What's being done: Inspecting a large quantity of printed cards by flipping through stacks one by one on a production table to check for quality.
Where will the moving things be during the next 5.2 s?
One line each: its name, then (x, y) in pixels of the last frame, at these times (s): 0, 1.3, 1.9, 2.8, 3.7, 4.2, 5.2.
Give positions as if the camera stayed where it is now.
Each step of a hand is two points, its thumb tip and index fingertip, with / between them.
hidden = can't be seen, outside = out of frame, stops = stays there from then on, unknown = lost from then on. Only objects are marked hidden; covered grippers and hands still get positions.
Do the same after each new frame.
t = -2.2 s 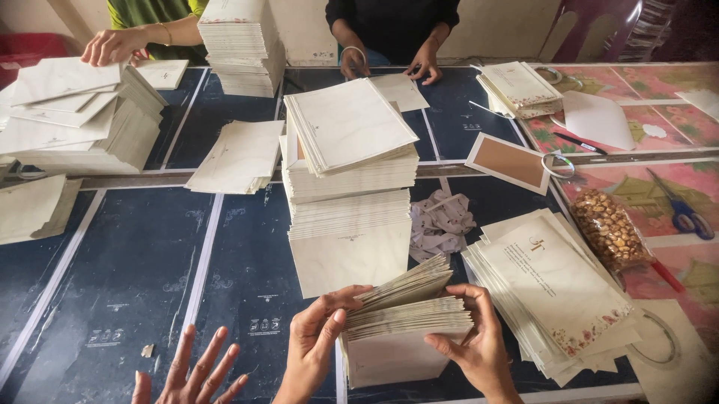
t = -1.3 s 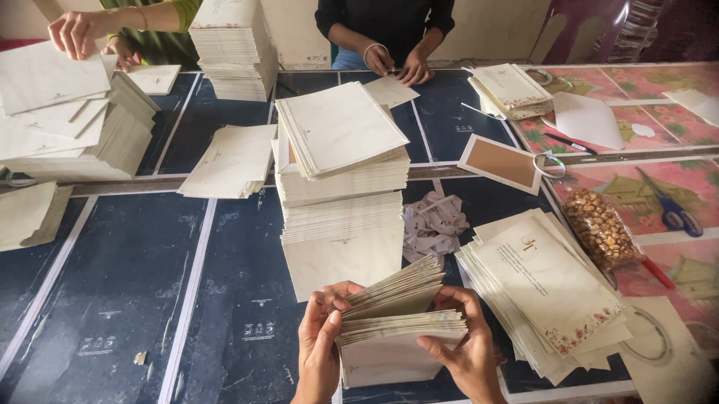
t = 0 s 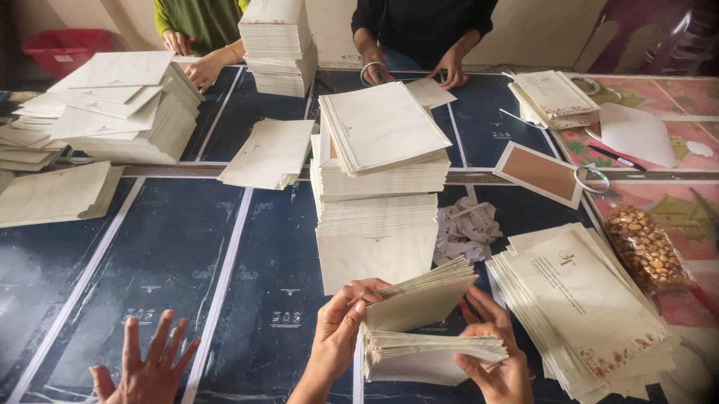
left hand: (362, 302)/(379, 302) (359, 303)/(381, 303) (352, 300)/(377, 301) (362, 308)/(374, 300) (366, 301)/(368, 303) (367, 296)/(371, 295) (419, 364)/(382, 289)
right hand: (460, 356)/(457, 341) (460, 344)/(476, 311) (462, 345)/(471, 322) (478, 342)/(482, 330) (465, 342)/(469, 318) (463, 356)/(489, 328) (446, 365)/(465, 297)

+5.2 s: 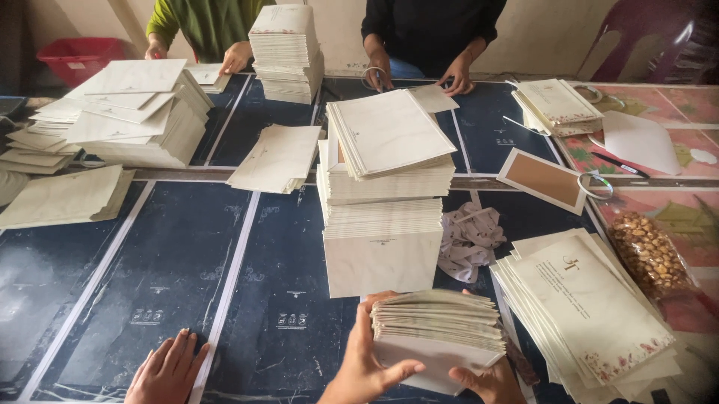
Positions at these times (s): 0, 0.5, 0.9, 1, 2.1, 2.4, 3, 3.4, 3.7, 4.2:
left hand: (424, 363)/(388, 290) (414, 359)/(396, 316) (421, 364)/(397, 313) (415, 357)/(390, 318) (395, 356)/(412, 323) (392, 323)/(412, 311) (395, 339)/(413, 304) (407, 366)/(416, 325) (409, 356)/(388, 307) (417, 354)/(398, 309)
right hand: (451, 367)/(469, 300) (459, 366)/(452, 312) (463, 371)/(472, 288) (477, 391)/(497, 281) (472, 365)/(491, 325) (466, 371)/(490, 341) (463, 385)/(486, 340) (458, 367)/(503, 316) (466, 371)/(483, 291) (460, 366)/(479, 289)

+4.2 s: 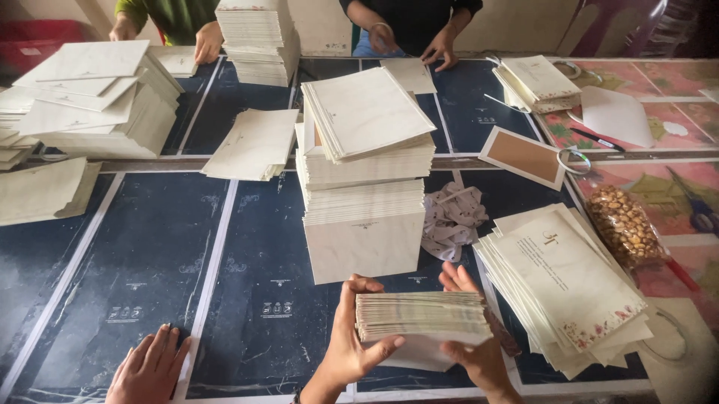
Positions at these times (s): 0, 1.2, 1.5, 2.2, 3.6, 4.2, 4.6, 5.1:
thick stack of cream cards: (422, 327) (394, 318) (385, 309) (415, 318) (390, 313) (382, 320) (371, 340) (296, 376)
left hand: (401, 336)/(381, 292) (367, 301)/(362, 289) (343, 301)/(346, 292) (313, 365)/(330, 337) (380, 300)/(375, 290) (371, 310)/(376, 304) (338, 321)/(340, 307) (318, 368)/(308, 332)
right hand: (444, 344)/(461, 268) (478, 330)/(436, 304) (478, 358)/(442, 326) (450, 345)/(457, 318) (418, 317)/(424, 308) (413, 328)/(423, 317) (419, 315)/(416, 311) (371, 309)/(370, 286)

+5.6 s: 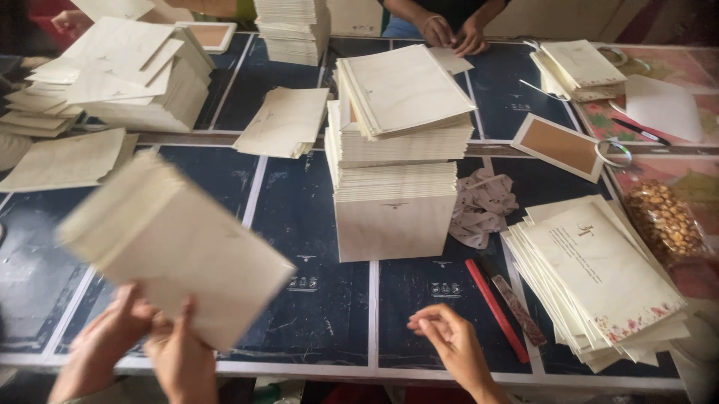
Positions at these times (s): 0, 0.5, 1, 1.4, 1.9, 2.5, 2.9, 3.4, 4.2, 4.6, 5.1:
thick stack of cream cards: (178, 249) (104, 282) stops
thin stack of cream cards: (404, 89) (404, 89) (404, 89) (410, 83) (407, 61) (430, 314) (429, 314) (422, 311) (345, 295) (216, 139) (283, 116)
red folding stick: (497, 311) (512, 280) (511, 283) (511, 280) (520, 296) stops
left hand: (192, 300)/(179, 290) (286, 273)/(281, 248) (396, 156)/(389, 97) (389, 114)/(377, 120) (327, 111)/(303, 152) (389, 321)/(367, 300) (404, 334)/(378, 280) (391, 329)/(387, 276) (298, 290)/(293, 276) (203, 160)/(191, 172) (275, 165)/(293, 145)
right hand: (422, 322)/(416, 319) (498, 313)/(505, 295) (495, 313)/(502, 296) (495, 312)/(501, 296) (497, 316)/(510, 288) (457, 345)/(482, 348) (471, 346)/(485, 296) (416, 372)/(451, 287) (493, 319)/(507, 287) (462, 326)/(460, 320) (460, 333)/(456, 329)

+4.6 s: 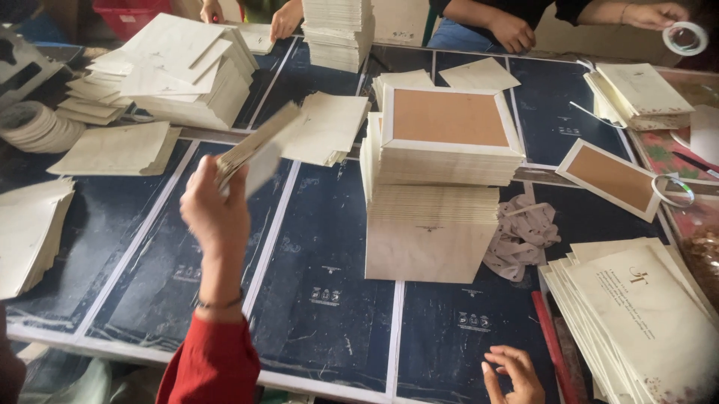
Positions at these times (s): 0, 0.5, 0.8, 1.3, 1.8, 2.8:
thin stack of cream cards: (256, 146) (321, 124) (323, 129) stops
cream card with brown backing: (427, 251) (427, 251) (427, 251) (431, 253) (442, 344) (432, 356)
red folding stick: (554, 346) (554, 346) (554, 346) (559, 324) (540, 339) (473, 365)
single cream card: hidden hidden hidden (264, 304) (264, 304) (242, 246)
left hand: (241, 166)/(228, 177) (307, 171)/(327, 153) (346, 167)/(352, 153) (404, 246)/(430, 223) (429, 381)/(444, 380) (262, 270)/(260, 257)
right hand: (486, 363)/(484, 356) (482, 367)/(478, 364) (482, 366)/(478, 363) (532, 358)/(541, 339) (543, 355)/(548, 354) outside/(486, 356)

